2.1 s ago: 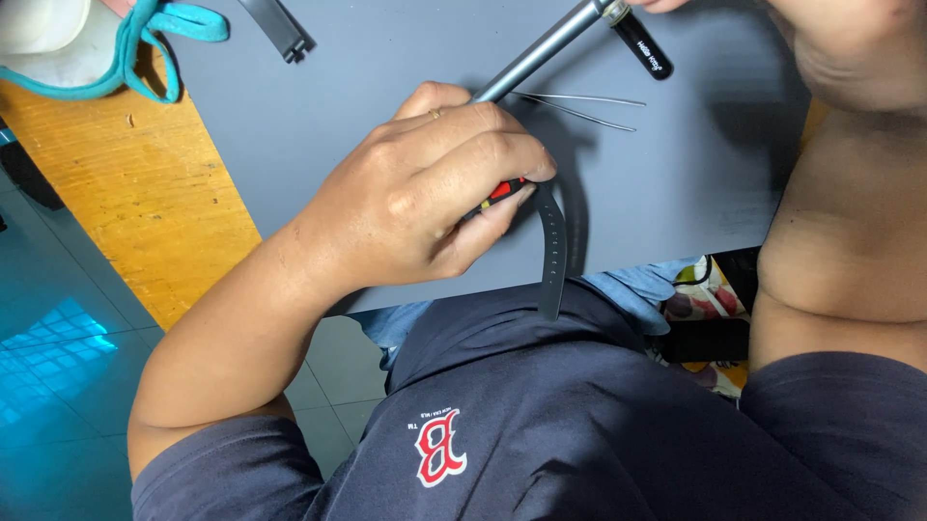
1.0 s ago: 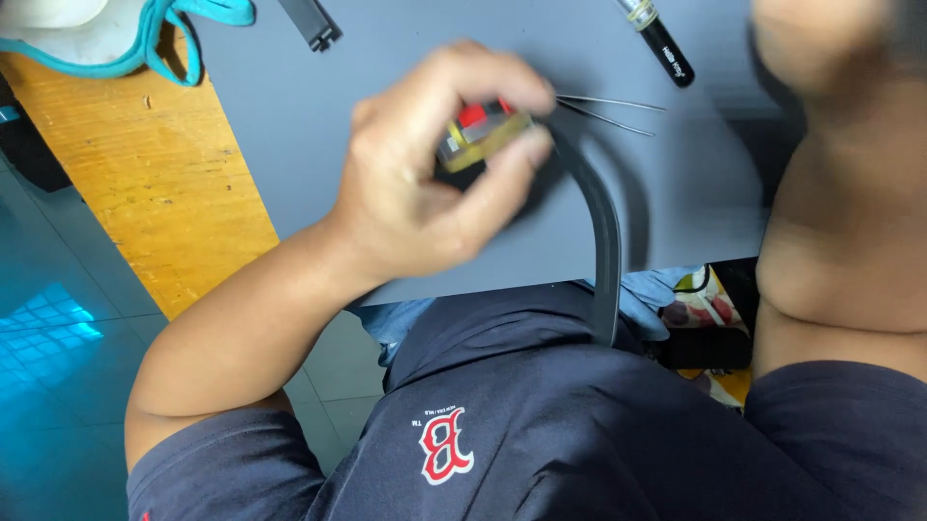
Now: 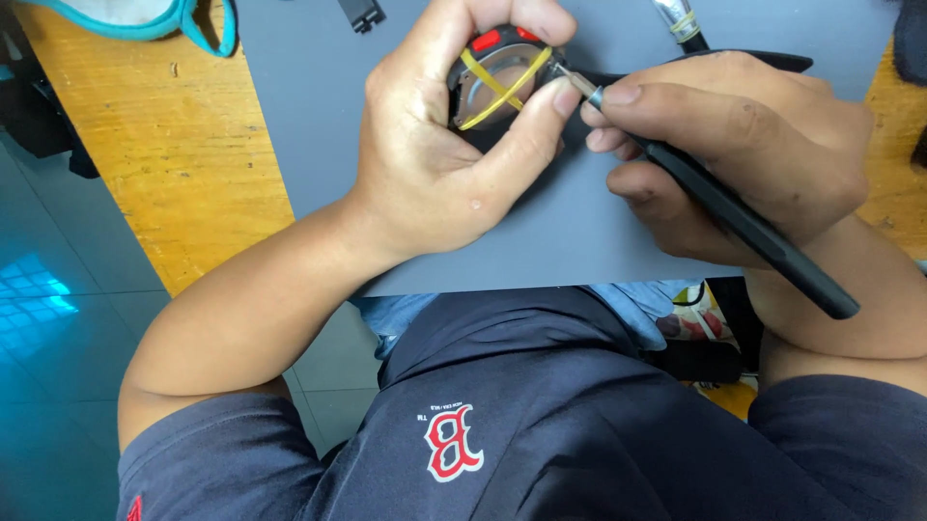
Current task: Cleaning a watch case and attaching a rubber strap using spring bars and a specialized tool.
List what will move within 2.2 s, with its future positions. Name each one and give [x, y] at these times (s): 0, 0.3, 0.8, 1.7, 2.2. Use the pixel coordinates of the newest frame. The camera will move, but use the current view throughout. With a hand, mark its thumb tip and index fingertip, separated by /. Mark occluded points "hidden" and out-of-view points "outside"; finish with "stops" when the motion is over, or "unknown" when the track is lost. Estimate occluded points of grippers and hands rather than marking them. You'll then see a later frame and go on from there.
black and red watch case with yellow bands: [501, 80] [504, 80] [505, 81] [523, 90] [502, 66]
black perforated rubber strap: [695, 64] [682, 68] [603, 81] [605, 94] [623, 88]
gray pen-shaped screwdriver: [717, 200] [712, 204] [703, 210] [699, 222] [762, 169]
left hand: [564, 83]/[550, 27] [565, 85]/[554, 31] [565, 85]/[558, 34] [572, 96]/[571, 51] [554, 73]/[554, 33]
right hand: [618, 170]/[615, 105] [618, 163]/[608, 109] [618, 153]/[603, 118] [622, 158]/[602, 140] [664, 130]/[662, 80]

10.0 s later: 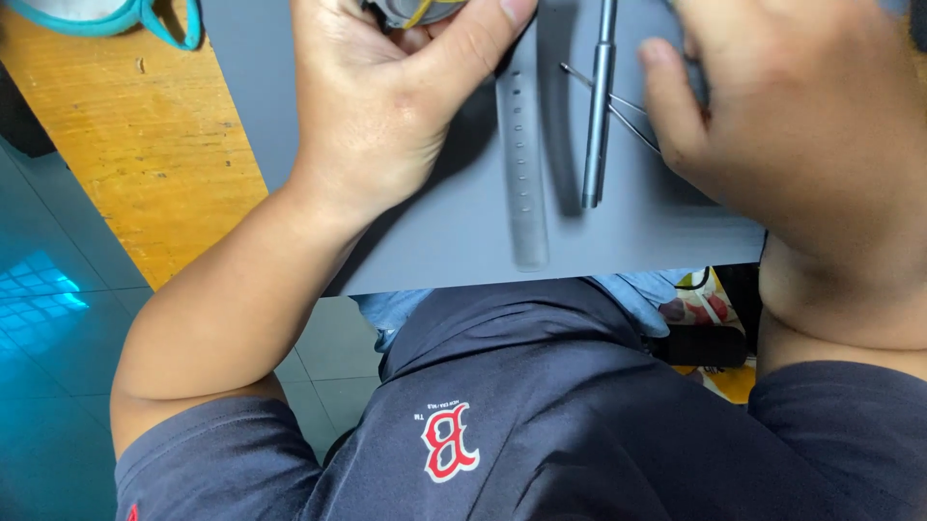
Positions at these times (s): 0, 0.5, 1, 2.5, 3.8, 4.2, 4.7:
black and red watch case with yellow bands: [416, 10] [444, 23] [460, 24] [539, 19] [514, 27] hidden hidden
black perforated rubber strap: [521, 145] [584, 161] [573, 17] [610, 26] [600, 36] hidden hidden
left hand: outside/[487, 7] [550, 13]/[492, 34] [558, 18]/[510, 36] [506, 9]/[516, 35] [550, 30]/[481, 97] [532, 30]/[543, 19] [529, 28]/[534, 21]
right hand: [648, 55]/[671, 41] [553, 86]/[547, 115] [579, 35]/[557, 91] [662, 20]/[633, 28] [636, 23]/[620, 76] [619, 29]/[633, 86] [619, 0]/[628, 80]

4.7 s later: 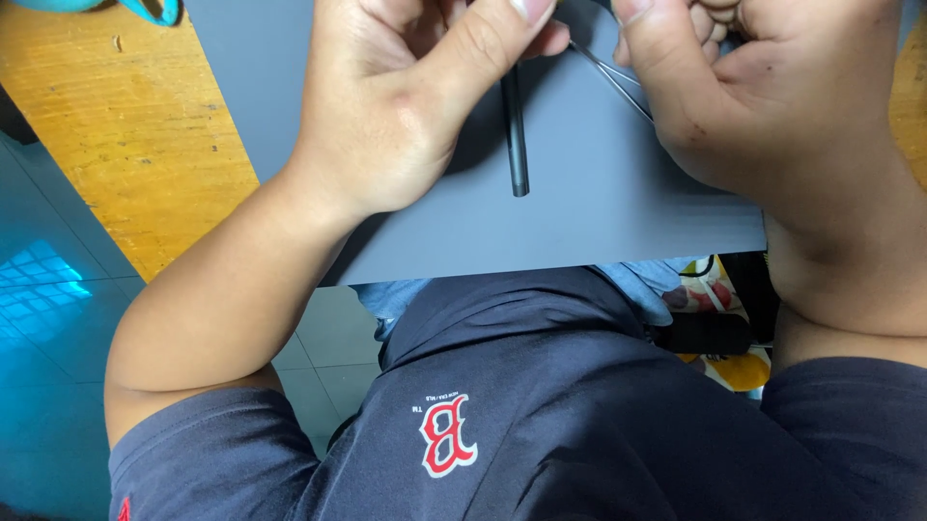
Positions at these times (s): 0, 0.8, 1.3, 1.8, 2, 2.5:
black and red watch case with yellow bands: hidden [517, 16] [523, 17] [534, 17] [533, 20] [537, 34]
black perforated rubber strap: hidden hidden [587, 20] [593, 15] [586, 19] [631, 139]
left hand: [534, 3]/outside [561, 30]/[534, 65] [560, 31]/[539, 66] [564, 30]/[526, 74] [561, 25]/[533, 62] [550, 87]/[551, 42]
right hand: outside/[640, 62] outside/[704, 86] [616, 8]/[695, 87] [617, 15]/[694, 95] [614, 20]/[685, 95] [583, 30]/[604, 51]

